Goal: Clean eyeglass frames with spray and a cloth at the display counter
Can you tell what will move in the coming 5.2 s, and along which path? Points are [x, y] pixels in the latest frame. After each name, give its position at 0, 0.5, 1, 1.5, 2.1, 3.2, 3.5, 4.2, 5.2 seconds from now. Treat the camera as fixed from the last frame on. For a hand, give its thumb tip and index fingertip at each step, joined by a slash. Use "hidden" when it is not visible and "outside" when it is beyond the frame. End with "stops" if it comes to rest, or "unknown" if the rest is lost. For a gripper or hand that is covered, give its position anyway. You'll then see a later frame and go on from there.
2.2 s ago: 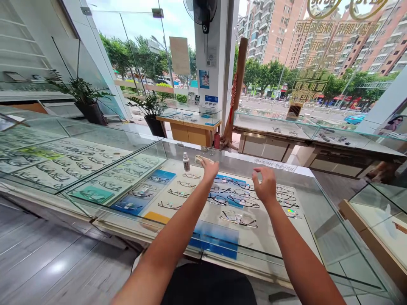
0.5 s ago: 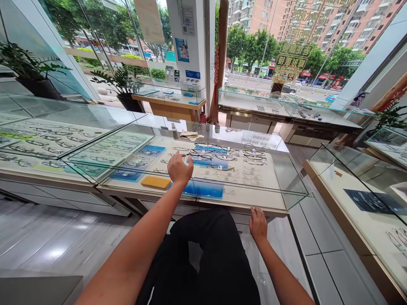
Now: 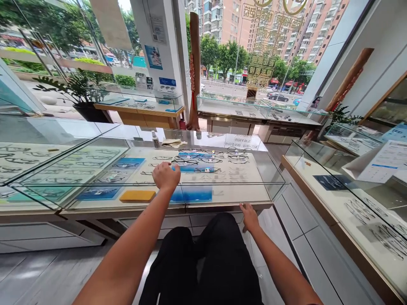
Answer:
white display drawer with blue poster: [229, 206] [229, 206] [229, 206] [230, 207] [230, 208] [228, 221] stops
thin metal eyeglasses: [238, 159] [238, 159] [238, 159] [238, 159] [238, 159] [238, 159] [238, 159] [239, 160] [233, 209]
left hand: [176, 164]/[171, 164] [177, 165]/[169, 164] [171, 166]/[166, 163] stops
right hand: [247, 216]/[239, 203] [247, 214]/[239, 204] [246, 214]/[238, 204] [244, 215]/[240, 204] [242, 206]/[244, 209] [258, 223]/[259, 228] [253, 155]/[257, 155] [238, 154]/[238, 153] [242, 207]/[241, 209]

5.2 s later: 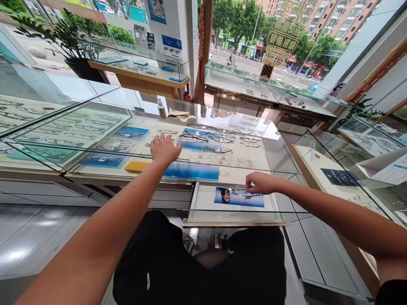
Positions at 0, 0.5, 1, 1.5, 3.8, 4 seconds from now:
thin metal eyeglasses: [241, 191] [239, 172] [244, 161] [246, 159] hidden [230, 149]
right hand: [250, 192]/[249, 193] [244, 174]/[244, 176] [250, 162]/[249, 164] [249, 160]/[250, 162] unknown

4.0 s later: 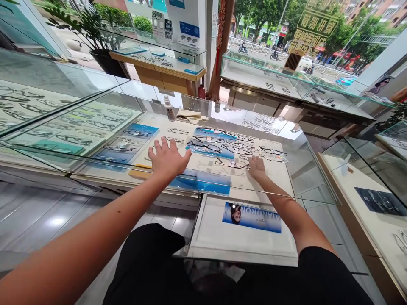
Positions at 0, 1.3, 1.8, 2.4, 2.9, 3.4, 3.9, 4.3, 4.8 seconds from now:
thin metal eyeglasses with tag: [272, 153] [273, 153] [270, 156] [264, 190] [237, 214] [244, 180] [245, 169] stops
right hand: [250, 167]/[248, 164] [276, 156]/[271, 156] [273, 159]/[272, 162] [272, 194]/[270, 194] [245, 214]/[244, 214] [250, 182]/[249, 182] [251, 173]/[250, 173] [251, 176]/[250, 174] [249, 177]/[249, 170]

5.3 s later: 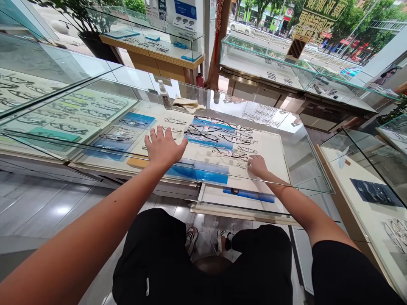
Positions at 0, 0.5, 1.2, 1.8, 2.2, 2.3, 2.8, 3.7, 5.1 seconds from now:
thin metal eyeglasses with tag: [244, 158] [244, 158] [245, 168] [242, 164] stops
thin-rimmed eyeglasses with dark tips: [228, 152] [228, 152] [228, 152] [228, 152] [228, 152] [228, 152] [221, 164] [202, 169] [198, 171]
left hand: [185, 138]/[168, 129] [186, 138]/[168, 129] [186, 137]/[168, 128] [187, 138]/[170, 126] [177, 138]/[172, 127] [175, 138]/[173, 128] [175, 137]/[171, 127] [185, 139]/[170, 126] [183, 138]/[169, 126]
right hand: [249, 166]/[248, 166] [252, 164]/[250, 165] [250, 168]/[249, 169] [228, 205]/[224, 210] [232, 153]/[233, 153] [231, 151]/[232, 151] [226, 163]/[228, 167] [208, 170]/[211, 170] [234, 138]/[237, 138]

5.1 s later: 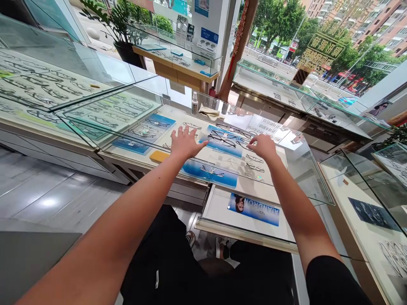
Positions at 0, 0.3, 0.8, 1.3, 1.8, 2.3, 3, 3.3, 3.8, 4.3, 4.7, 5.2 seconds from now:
thin dark-rimmed eyeglasses: [253, 142] [249, 144] [249, 144] [243, 176] [233, 189] [228, 160] stops
right hand: [250, 145]/[251, 146] [251, 145]/[250, 146] [253, 148]/[253, 150] [250, 177]/[250, 178] [240, 191]/[240, 192] [233, 163]/[231, 164] [232, 162]/[230, 164] [232, 160]/[230, 163] [234, 160]/[231, 163] [237, 155]/[234, 154] [235, 151]/[235, 146] [232, 156]/[232, 153]

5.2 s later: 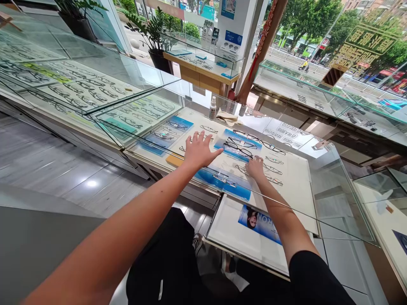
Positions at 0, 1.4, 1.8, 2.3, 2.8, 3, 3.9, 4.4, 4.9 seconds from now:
dark-framed eyeglasses: [274, 148] [274, 148] [274, 148] [274, 148] [274, 148] [274, 148] [272, 147] [271, 151] [250, 234]
right hand: [247, 164]/[247, 161] [247, 169]/[245, 171] [244, 168]/[243, 166] [236, 198]/[237, 183] [252, 186]/[253, 185] [253, 181]/[254, 182] [268, 152]/[270, 150] [266, 162]/[269, 153] [253, 259]/[250, 226]

